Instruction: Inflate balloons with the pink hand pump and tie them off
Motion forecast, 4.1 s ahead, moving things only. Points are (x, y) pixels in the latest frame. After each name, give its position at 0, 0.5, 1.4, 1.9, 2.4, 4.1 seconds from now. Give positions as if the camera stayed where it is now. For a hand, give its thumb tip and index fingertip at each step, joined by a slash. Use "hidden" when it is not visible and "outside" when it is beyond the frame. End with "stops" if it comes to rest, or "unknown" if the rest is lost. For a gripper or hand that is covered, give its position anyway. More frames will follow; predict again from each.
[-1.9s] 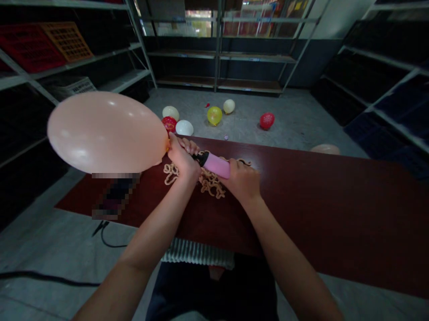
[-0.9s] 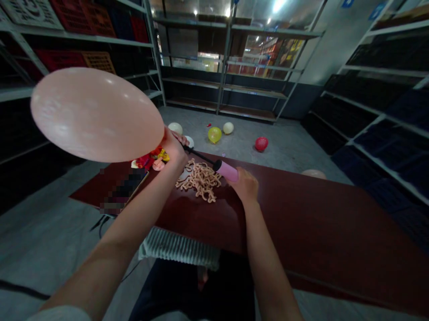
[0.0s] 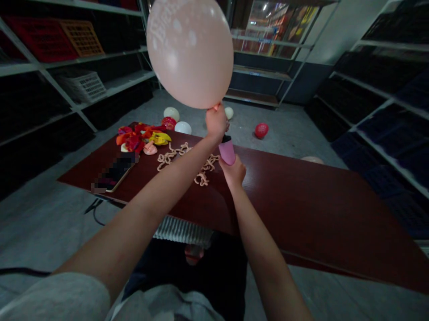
peach birthday balloon: (190, 50) (157, 64) outside (176, 53) (94, 84) (108, 54)
pink hand pump: (227, 151) (217, 151) (224, 149) (222, 152) (207, 156) (209, 153)
left hand: (219, 99)/(221, 113) (196, 101)/(196, 109) (218, 81)/(214, 102) (211, 104)/(210, 118) (154, 102)/(162, 114) (178, 94)/(183, 106)
right hand: (220, 157)/(228, 159) (213, 160)/(223, 158) (217, 158)/(225, 159) (216, 159)/(224, 159) (207, 164)/(216, 160) (207, 164)/(214, 157)

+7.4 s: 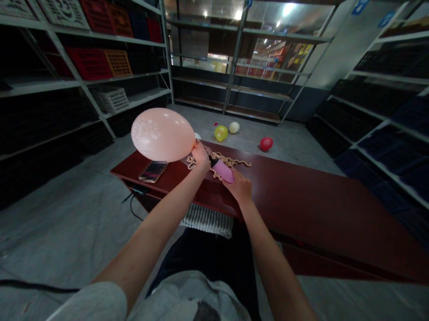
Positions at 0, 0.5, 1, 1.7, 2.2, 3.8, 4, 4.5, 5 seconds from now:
peach birthday balloon: (163, 135) (156, 111) (147, 77) (160, 87) (137, 97) (124, 101) (114, 74) (185, 94) (170, 83)
pink hand pump: (223, 170) (219, 169) (227, 166) (223, 166) (221, 162) (223, 161) (223, 160) (232, 159) (228, 157)
right hand: (224, 178)/(230, 168) (221, 179)/(226, 169) (225, 175)/(233, 167) (222, 173)/(229, 165) (220, 172)/(226, 160) (227, 168)/(230, 159) (227, 168)/(230, 159) (231, 168)/(236, 160) (229, 165)/(234, 159)

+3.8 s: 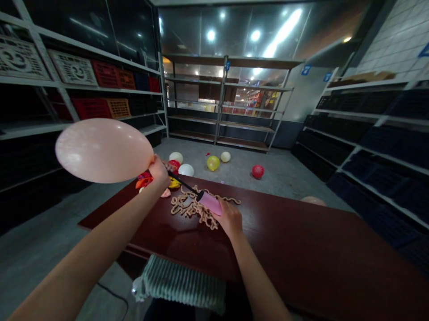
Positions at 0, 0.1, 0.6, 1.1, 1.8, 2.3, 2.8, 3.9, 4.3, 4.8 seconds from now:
peach birthday balloon: (105, 151) (97, 130) (167, 141) (152, 133) (150, 123) (194, 130) (133, 142) (218, 137) (177, 134) (120, 156)
pink hand pump: (209, 202) (209, 202) (219, 199) (214, 198) (212, 196) (224, 195) (208, 201) (229, 195) (218, 195) (205, 203)
left hand: (159, 153)/(161, 163) (157, 150)/(160, 158) (200, 163)/(204, 173) (189, 163)/(192, 169) (168, 128)/(175, 139) (217, 156)/(218, 165) (182, 163)/(180, 170) (228, 159)/(227, 166) (206, 160)/(205, 167) (166, 160)/(163, 168)
right hand: (214, 209)/(217, 199) (215, 209)/(217, 199) (219, 209)/(224, 198) (216, 206)/(222, 198) (213, 206)/(218, 197) (221, 204)/(229, 197) (211, 210)/(216, 200) (224, 203)/(232, 199) (217, 204)/(223, 196) (209, 213)/(212, 200)

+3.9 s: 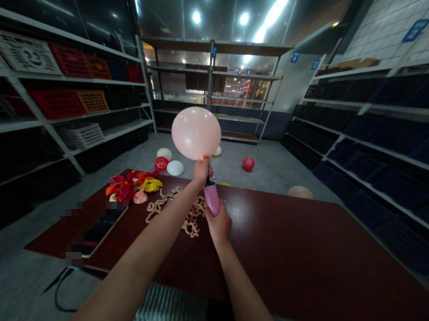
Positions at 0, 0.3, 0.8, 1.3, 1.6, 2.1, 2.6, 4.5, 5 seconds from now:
peach birthday balloon: (196, 133) (147, 131) (67, 162) (68, 105) (164, 132) (111, 140) (42, 156) (20, 147) (145, 110)
pink hand pump: (212, 197) (199, 197) (185, 208) (195, 203) (204, 199) (191, 202) (180, 211) (180, 210) (197, 199)
left hand: (209, 157)/(208, 165) (185, 159)/(183, 167) (135, 162)/(131, 173) (159, 139)/(160, 153) (193, 155)/(192, 167) (169, 164)/(166, 176) (121, 160)/(115, 170) (112, 156)/(111, 165) (182, 154)/(182, 164)
right hand: (207, 205)/(216, 199) (200, 207)/(207, 198) (191, 218)/(194, 204) (198, 211)/(204, 200) (202, 207)/(210, 199) (194, 211)/(199, 198) (185, 220)/(187, 205) (185, 220)/(190, 205) (195, 209)/(203, 199)

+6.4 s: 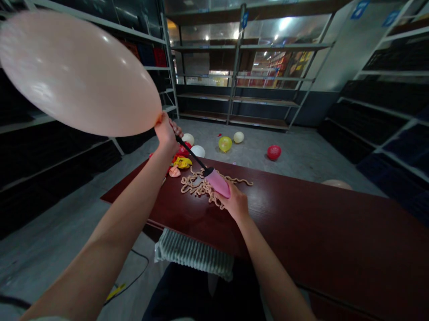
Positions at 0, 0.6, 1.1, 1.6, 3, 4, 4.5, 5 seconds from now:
peach birthday balloon: (80, 74) (200, 95) (144, 128) (87, 117) (131, 134) (192, 93) (135, 128) (91, 134)
pink hand pump: (217, 182) (228, 178) (217, 183) (214, 186) (216, 184) (230, 178) (219, 181) (213, 186)
left hand: (164, 111)/(169, 124) (217, 141)/(218, 148) (182, 145)/(181, 151) (156, 132)/(158, 140) (185, 145)/(184, 154) (216, 135)/(217, 146) (191, 145)/(193, 154) (158, 138)/(157, 145)
right hand: (217, 192)/(223, 181) (226, 187)/(235, 179) (219, 193)/(224, 182) (216, 195)/(221, 182) (219, 193)/(224, 182) (227, 186)/(236, 179) (219, 190)/(226, 180) (216, 195)/(221, 183)

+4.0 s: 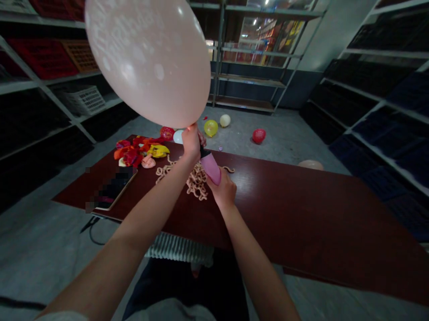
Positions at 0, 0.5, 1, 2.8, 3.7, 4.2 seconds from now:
peach birthday balloon: (150, 56) (71, 107) outside outside (183, 51) (107, 111)
pink hand pump: (210, 167) (197, 170) (190, 176) (189, 177) (209, 164) (197, 172)
left hand: (191, 117)/(193, 130) (162, 131)/(165, 141) (116, 122)/(114, 131) (110, 125)/(115, 133) (196, 121)/(197, 130) (168, 134)/(167, 141)
right hand: (207, 175)/(217, 167) (198, 180)/(206, 168) (195, 185)/(200, 173) (193, 188)/(198, 172) (207, 173)/(215, 167) (198, 182)/(205, 169)

